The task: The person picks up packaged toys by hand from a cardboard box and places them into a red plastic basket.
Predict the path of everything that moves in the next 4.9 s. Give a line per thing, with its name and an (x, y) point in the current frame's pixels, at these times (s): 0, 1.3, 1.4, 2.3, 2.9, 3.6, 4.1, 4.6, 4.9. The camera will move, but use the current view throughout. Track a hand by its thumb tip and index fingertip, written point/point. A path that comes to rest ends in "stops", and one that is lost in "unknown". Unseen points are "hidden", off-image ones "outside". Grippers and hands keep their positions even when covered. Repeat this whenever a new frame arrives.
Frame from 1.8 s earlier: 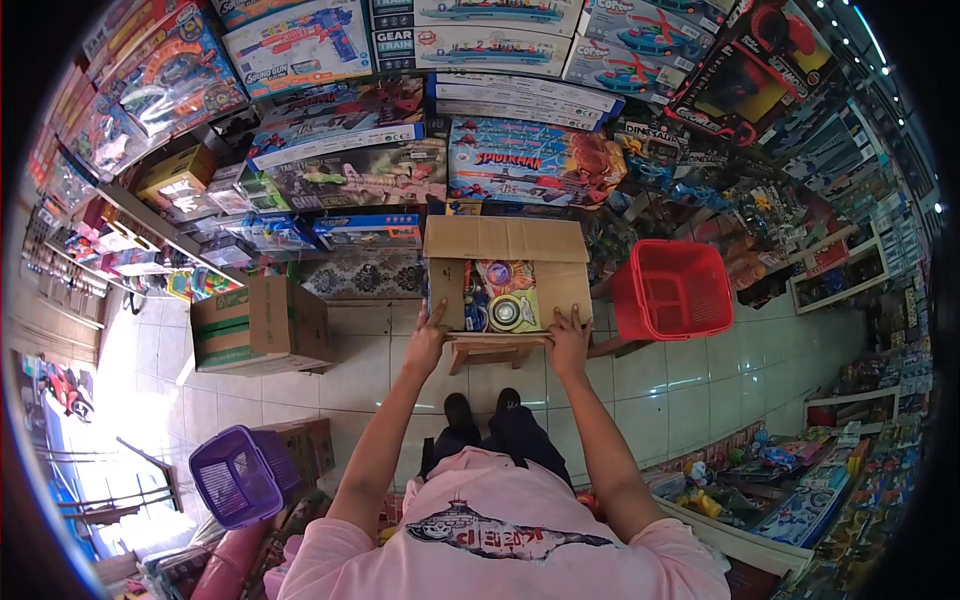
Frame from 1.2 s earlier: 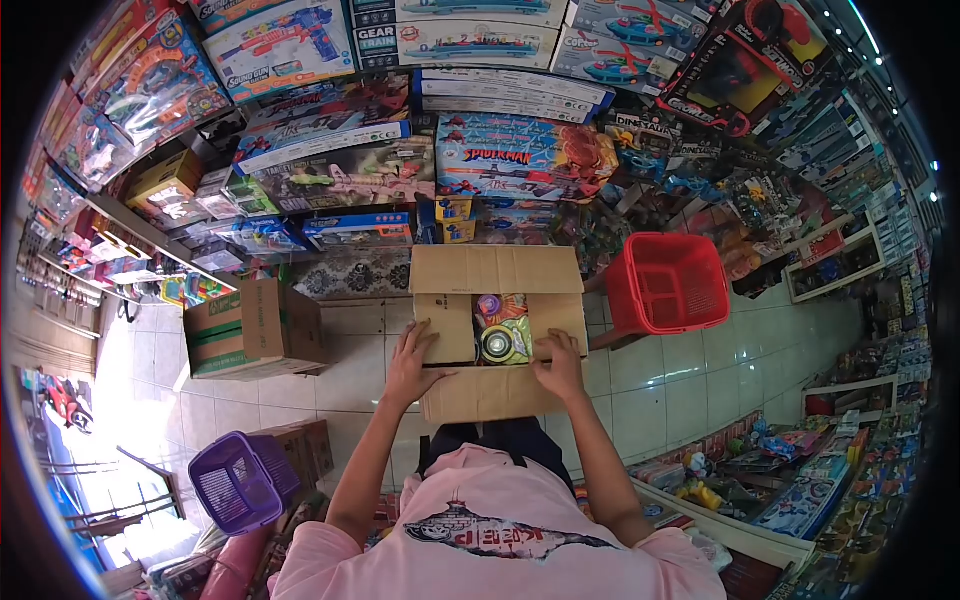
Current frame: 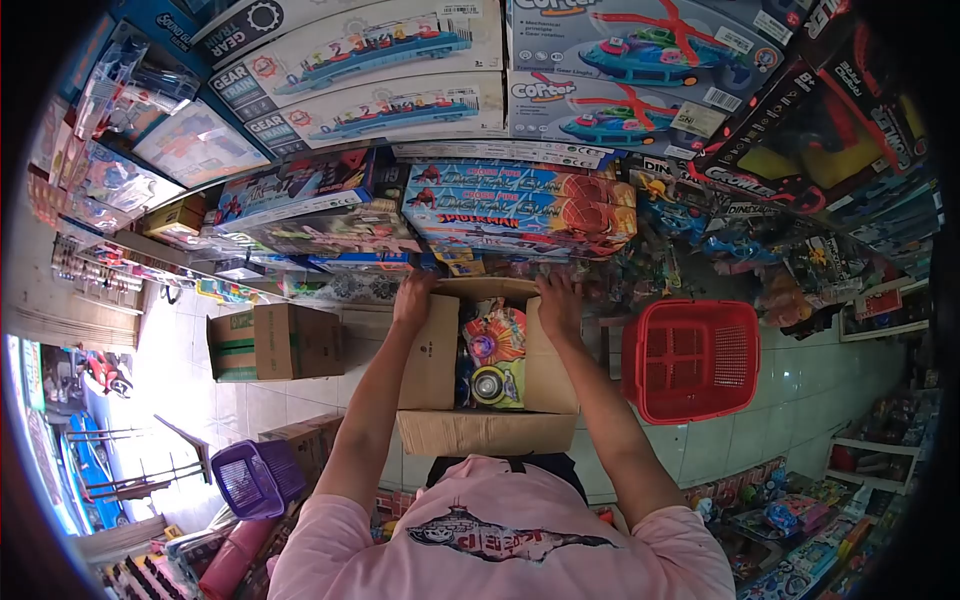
left hand: (431, 287)/(436, 282) (393, 381)/(380, 341) (374, 383)/(363, 346) (399, 404)/(398, 384) (529, 415)/(524, 402) (585, 425)/(584, 403) (572, 416)/(579, 392) (510, 410)/(506, 394) (481, 401)/(477, 379)
right hand: (545, 290)/(543, 281) (413, 388)/(412, 374) (386, 393)/(389, 377) (414, 404)/(410, 394) (558, 419)/(562, 396) (626, 414)/(645, 393) (577, 419)/(579, 395) (553, 407)/(556, 389) (538, 381)/(547, 364)

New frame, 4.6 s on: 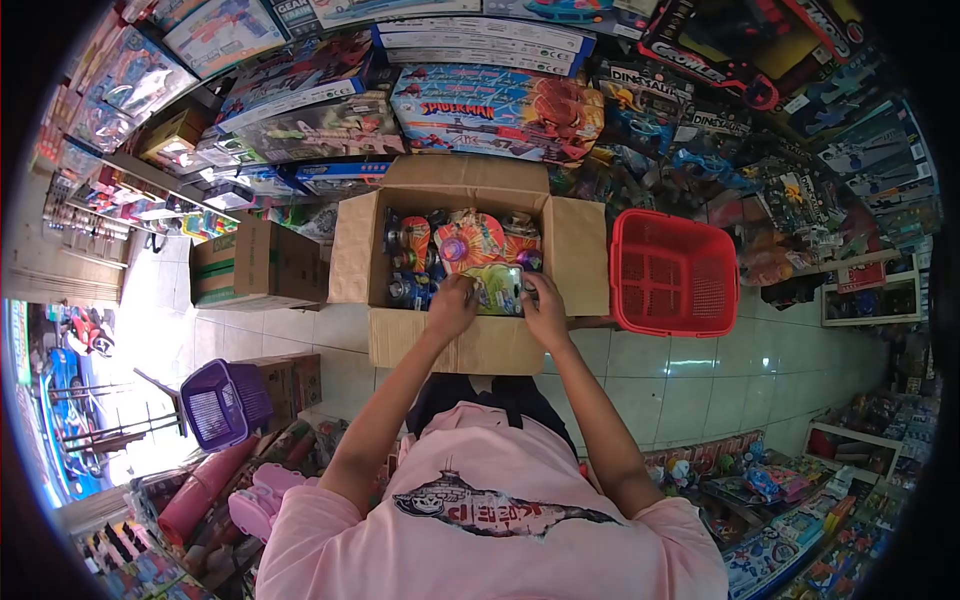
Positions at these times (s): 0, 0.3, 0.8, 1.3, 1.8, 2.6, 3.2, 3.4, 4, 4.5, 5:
green yo-yo pack: (492, 289) (482, 290) (426, 269) (376, 270) (388, 249) (586, 347) (587, 261) (586, 249) (602, 256) (658, 282) (646, 287)
orange pack with purple yo-yo: (468, 242) (468, 242) (468, 242) (463, 240) (453, 261) (639, 415) (662, 295) (641, 270) (610, 287) (624, 280) (624, 280)
left hand: (479, 299)/(477, 282) (451, 294)/(449, 273) (412, 300)/(410, 271) (358, 292)/(364, 290) (369, 271)/(374, 268) (592, 387)/(585, 372) (599, 291)/(588, 283) (596, 278)/(581, 273) (622, 280)/(603, 276) (659, 294)/(641, 284) (642, 299)/(620, 285)
right hand: (524, 294)/(526, 275) (510, 277)/(519, 260) (410, 239)/(410, 231) (455, 259)/(458, 232) (447, 266)/(469, 247) (666, 409)/(659, 398) (680, 287)/(680, 279) (650, 259)/(651, 253) (622, 279)/(631, 269) (672, 286)/(670, 283) (654, 295)/(654, 286)

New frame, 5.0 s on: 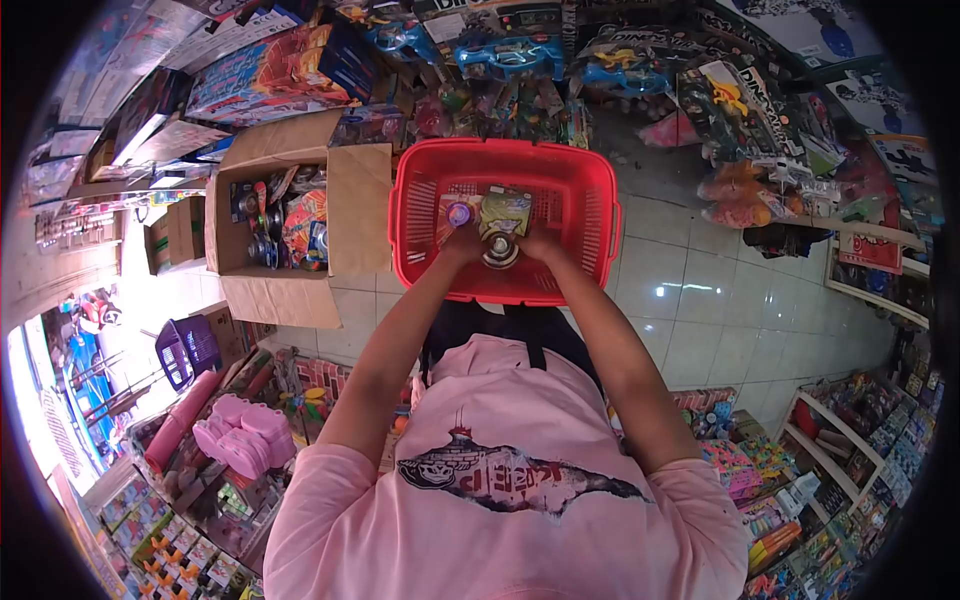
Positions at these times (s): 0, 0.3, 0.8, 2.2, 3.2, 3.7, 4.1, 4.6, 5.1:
blue pack with silver yo-yo: (319, 240) (319, 240) (319, 240) (319, 240) (232, 241) (207, 252) (217, 252) (244, 274) (336, 345)
orange pack with green yo-yo: hidden hidden hidden (313, 211) (313, 211) (324, 211) (300, 213) (297, 290) (405, 390)
left hand: (495, 240)/(473, 222) (398, 250)/(390, 254) (407, 366)/(412, 372) (224, 323)/(225, 321) (226, 248)/(244, 232) (207, 258)/(213, 245) (215, 252)/(225, 237) (237, 266)/(254, 247) (333, 337)/(349, 318)
right hand: (507, 237)/(518, 222) (640, 218)/(639, 213) (556, 336)/(564, 341) (341, 311)/(357, 315) (236, 246)/(252, 239) (305, 246)/(337, 222) (297, 249)/(302, 235) (307, 300)/(312, 295) (435, 407)/(433, 398)

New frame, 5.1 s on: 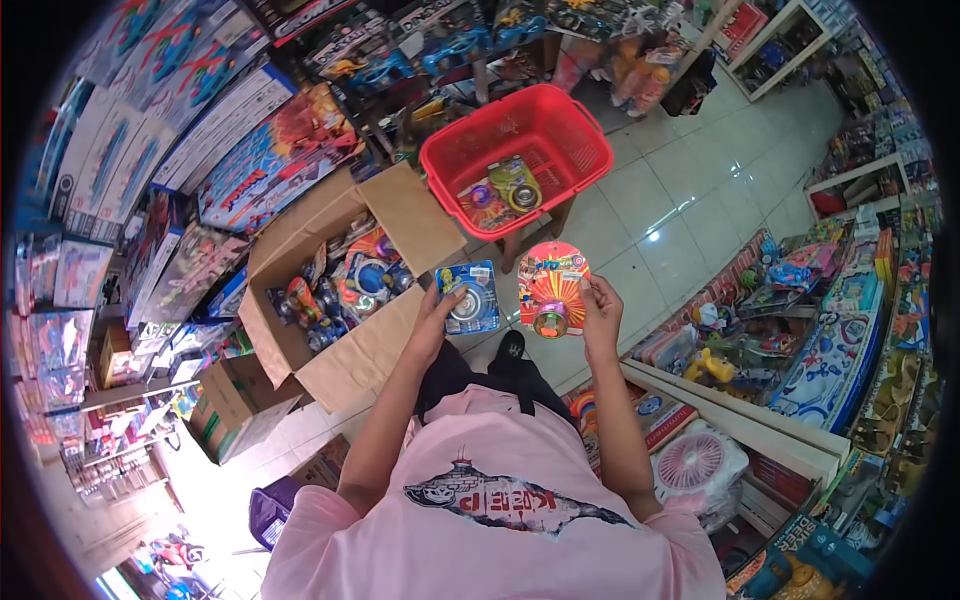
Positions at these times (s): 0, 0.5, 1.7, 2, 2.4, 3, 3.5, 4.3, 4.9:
blue pack with silver yo-yo: (466, 297) (463, 239) (477, 165) (493, 158) (527, 150) stops
orange pack with green yo-yo: (552, 289) (547, 233) (547, 190) (544, 162) (547, 176) stops
left hand: (460, 291)/(462, 277) (459, 229)/(458, 222) (480, 157)/(463, 163) (495, 149)/(479, 155) (530, 163)/(518, 163) (495, 147)/(483, 141) (451, 246)/(459, 242) (507, 413)/(515, 413) (495, 443)/(504, 440)
right hand: (586, 279)/(578, 280) (573, 214)/(561, 212) (551, 187)/(559, 168) (528, 156)/(533, 166) (535, 158)/(536, 138) (551, 103)/(543, 94) (579, 179)/(574, 171) (537, 259)/(539, 257) (494, 307)/(498, 304)

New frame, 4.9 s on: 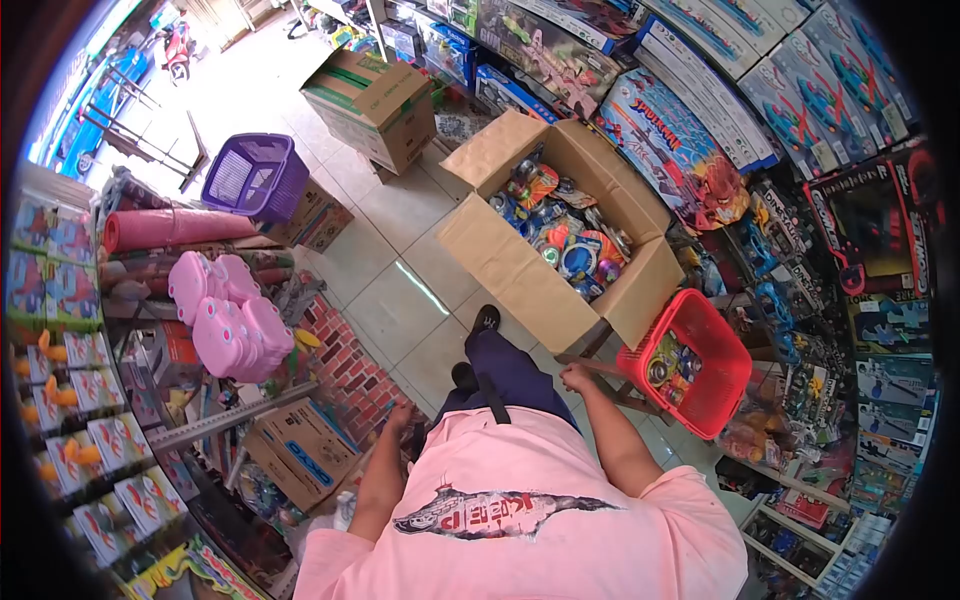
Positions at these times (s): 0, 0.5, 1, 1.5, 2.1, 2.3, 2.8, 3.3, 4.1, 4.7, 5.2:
blue yo-yo pack with grey back: hidden hidden (547, 214) (547, 214) (549, 211) (551, 213) (558, 180) (497, 128) (482, 144) (547, 268) (589, 363)
blue yo-yo pack with grey back: hidden hidden hidden hidden hidden hidden hidden hidden (547, 176) (580, 360) (589, 451)
left hand: (413, 401)/(417, 408) (382, 325)/(381, 334) (428, 182)/(427, 186) (531, 166)/(534, 172) (536, 205)/(537, 211) (535, 203)/(538, 208) (550, 149)/(553, 184) (490, 127)/(501, 116) (481, 113)/(499, 134) (558, 250)/(566, 259) (578, 378)/(603, 360)
right hand: (558, 375)/(559, 377) (541, 341)/(550, 331) (594, 367)/(596, 375) (555, 209)/(560, 207) (548, 207)/(559, 211) (557, 215)/(566, 218) (554, 192)/(560, 188) (531, 166)/(538, 167) (565, 181)/(559, 176) (583, 376)/(593, 361) (585, 465)/(596, 455)

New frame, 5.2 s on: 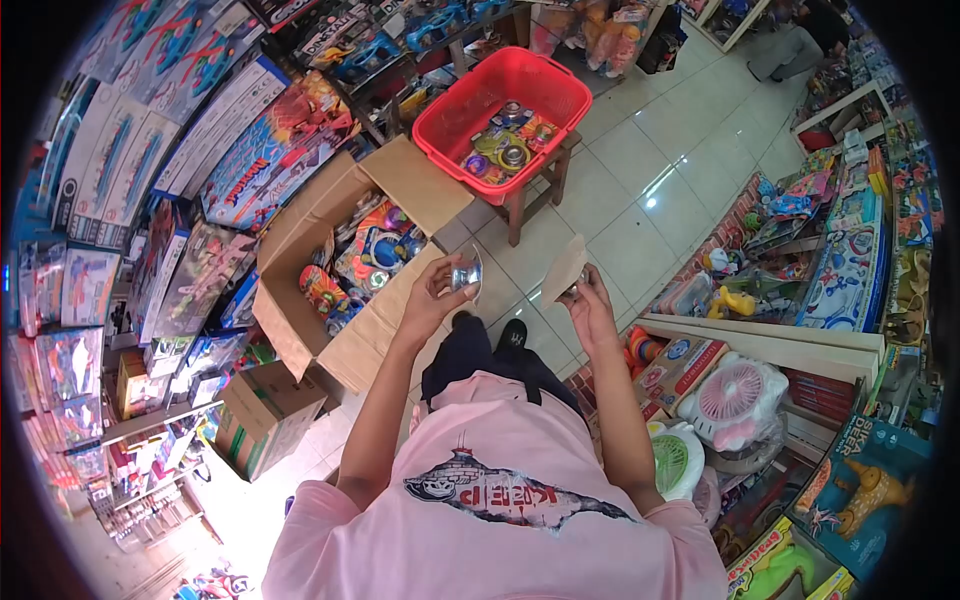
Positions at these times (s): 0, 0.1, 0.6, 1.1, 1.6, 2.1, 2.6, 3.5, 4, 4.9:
blue yo-yo pack with grey back: (463, 271) (470, 265) (444, 172) (427, 140) (465, 148) (481, 131) (470, 140) stops
blue yo-yo pack with grey back: (566, 271) (570, 262) (556, 173) (493, 114) (483, 133) (490, 126) stops
left hand: (472, 292)/(460, 257) (479, 283)/(464, 247) (450, 177)/(435, 162) (438, 142)/(421, 133) (478, 146)/(451, 143) (497, 132)/(472, 127) (470, 148)/(453, 136) (501, 226)/(505, 234) (538, 317)/(545, 321) (494, 397)/(497, 395)
right hand: (580, 280)/(574, 262) (584, 270)/(579, 255) (565, 174)/(560, 161) (501, 119)/(491, 98) (494, 125)/(474, 123) (493, 118)/(484, 110) (492, 129)/(478, 129) (576, 132)/(571, 129) (568, 183)/(567, 182) (455, 268)/(457, 268)

